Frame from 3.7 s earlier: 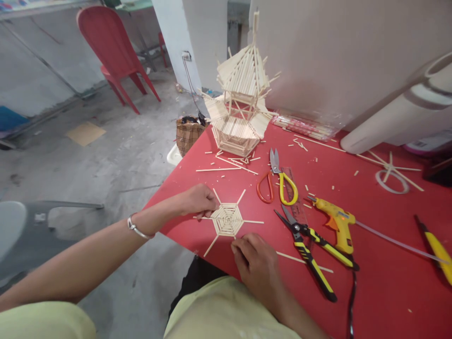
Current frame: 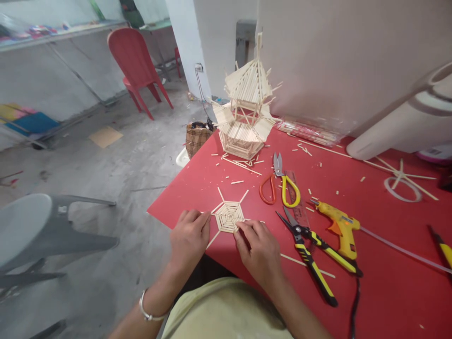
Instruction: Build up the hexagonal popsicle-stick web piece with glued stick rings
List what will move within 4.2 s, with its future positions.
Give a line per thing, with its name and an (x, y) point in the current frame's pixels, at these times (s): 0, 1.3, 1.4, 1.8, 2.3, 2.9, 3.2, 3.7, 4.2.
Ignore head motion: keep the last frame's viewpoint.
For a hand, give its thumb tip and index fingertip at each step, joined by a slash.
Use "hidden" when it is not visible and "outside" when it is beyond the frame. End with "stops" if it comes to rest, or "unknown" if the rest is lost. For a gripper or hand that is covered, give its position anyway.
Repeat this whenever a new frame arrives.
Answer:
long thin wooden stick: (217, 210) (219, 209) (219, 209) (219, 209) (219, 208) (219, 208) (220, 208) (218, 209) (229, 203)
left hand: (207, 216)/(210, 216) (210, 216)/(213, 216) (210, 216)/(213, 216) (211, 216)/(213, 217) (211, 216)/(213, 217) (211, 216)/(213, 218) (211, 215)/(213, 218) (208, 215)/(210, 215) (225, 211)/(224, 212)
right hand: (239, 233)/(237, 224) (239, 232)/(236, 224) (239, 232)/(236, 224) (240, 232)/(237, 224) (240, 233)/(236, 225) (240, 233)/(236, 224) (241, 235)/(238, 225) (300, 253)/(322, 234) (308, 258)/(317, 241)

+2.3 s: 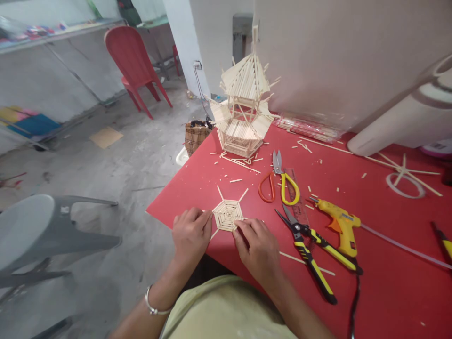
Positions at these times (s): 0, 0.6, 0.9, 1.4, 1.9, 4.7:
black and yellow snips: (308, 243) (308, 243) (308, 243) (308, 243) (305, 247) (257, 226)
long thin wooden stick: (218, 207) (217, 207) (218, 206) (215, 205) (226, 196) (248, 194)
left hand: (210, 215)/(211, 216) (209, 215)/(212, 217) (210, 214)/(212, 216) (207, 214)/(208, 214) (223, 210)/(221, 211) (243, 207)/(230, 220)
right hand: (238, 231)/(235, 223) (238, 231)/(235, 223) (240, 233)/(236, 224) (299, 251)/(322, 232) (307, 256)/(316, 238) (258, 250)/(248, 210)

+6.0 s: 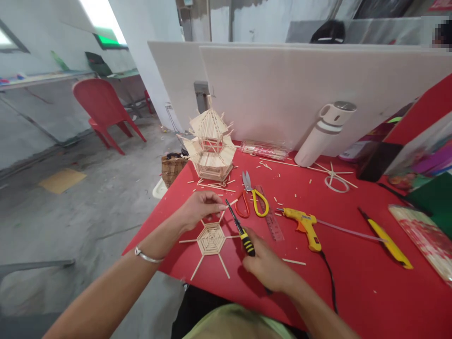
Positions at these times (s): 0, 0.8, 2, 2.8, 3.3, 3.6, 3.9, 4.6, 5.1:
black and yellow snips: (244, 238) (276, 247) (280, 257) stops
yellow hot glue gun: (303, 221) (303, 221) (303, 221) (303, 221) (303, 221) (306, 224) (334, 239) (229, 225) (223, 225)
long thin wooden stick: (230, 204) (211, 197) stops
right hand: (249, 262)/(237, 240) (271, 254)/(278, 236) (231, 268)/(224, 257) (231, 268)/(224, 257) (306, 228)/(315, 225) (309, 233)/(313, 232) (316, 254)/(327, 254) (235, 235)/(242, 228) (230, 233)/(238, 229)

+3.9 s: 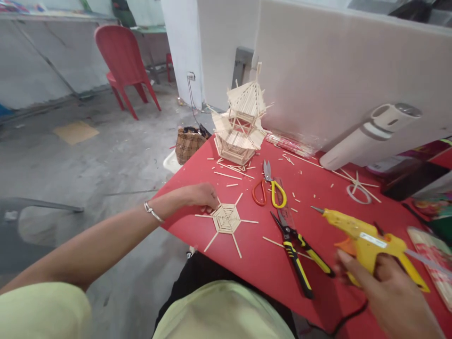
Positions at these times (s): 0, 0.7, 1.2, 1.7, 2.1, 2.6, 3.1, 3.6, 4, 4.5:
yellow hot glue gun: (366, 241) (246, 205) (241, 204) (237, 209) (237, 212) (230, 215) (230, 215) (232, 214) (237, 210) (241, 204)
short cut wooden stick piece: (216, 208) (214, 209) (212, 207) (220, 196) (221, 195) (218, 196) stops
left hand: (214, 209)/(211, 213) (212, 210)/(210, 212) (213, 205)/(211, 208) (218, 197)/(217, 201) (217, 198)/(217, 200) (214, 200)/(214, 203) stops
right hand: (337, 251)/(344, 254) (250, 217)/(258, 212) (246, 213)/(255, 212) (242, 217)/(257, 217) (244, 220)/(256, 216) (241, 222)/(248, 216) (240, 220)/(248, 217) (241, 221)/(249, 218) (240, 219)/(256, 219) (237, 216)/(260, 213)

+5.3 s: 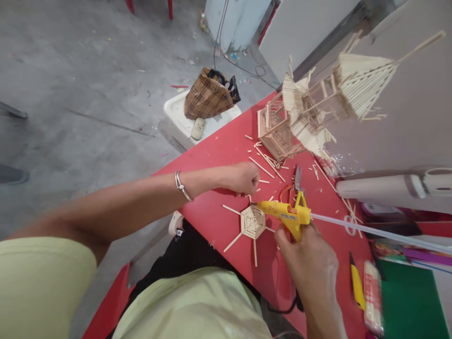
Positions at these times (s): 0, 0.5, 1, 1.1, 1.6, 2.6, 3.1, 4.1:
yellow hot glue gun: (288, 215) (290, 215) (289, 218) (289, 219) (282, 223) (288, 226) (317, 234) (321, 232)
short cut wooden stick piece: (258, 189) (258, 189) (258, 189) (258, 189) (257, 191) (255, 192) (255, 197) (255, 206)
right hand: (284, 229)/(293, 228) (287, 230)/(294, 230) (288, 233)/(293, 235) (287, 234)/(293, 235) (282, 239)/(288, 241) (281, 236)/(282, 234) (316, 244)/(302, 245) (260, 244)/(256, 235)

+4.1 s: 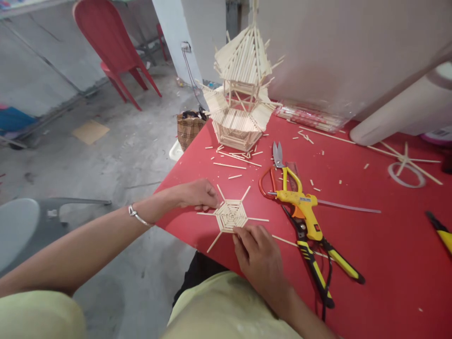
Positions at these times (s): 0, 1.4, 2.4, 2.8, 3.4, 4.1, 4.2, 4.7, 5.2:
left hand: (222, 208)/(211, 211) (220, 207)/(212, 212) (212, 209)/(209, 215) (215, 209)/(211, 215) (215, 208)/(215, 213) (209, 218)/(218, 211) stops

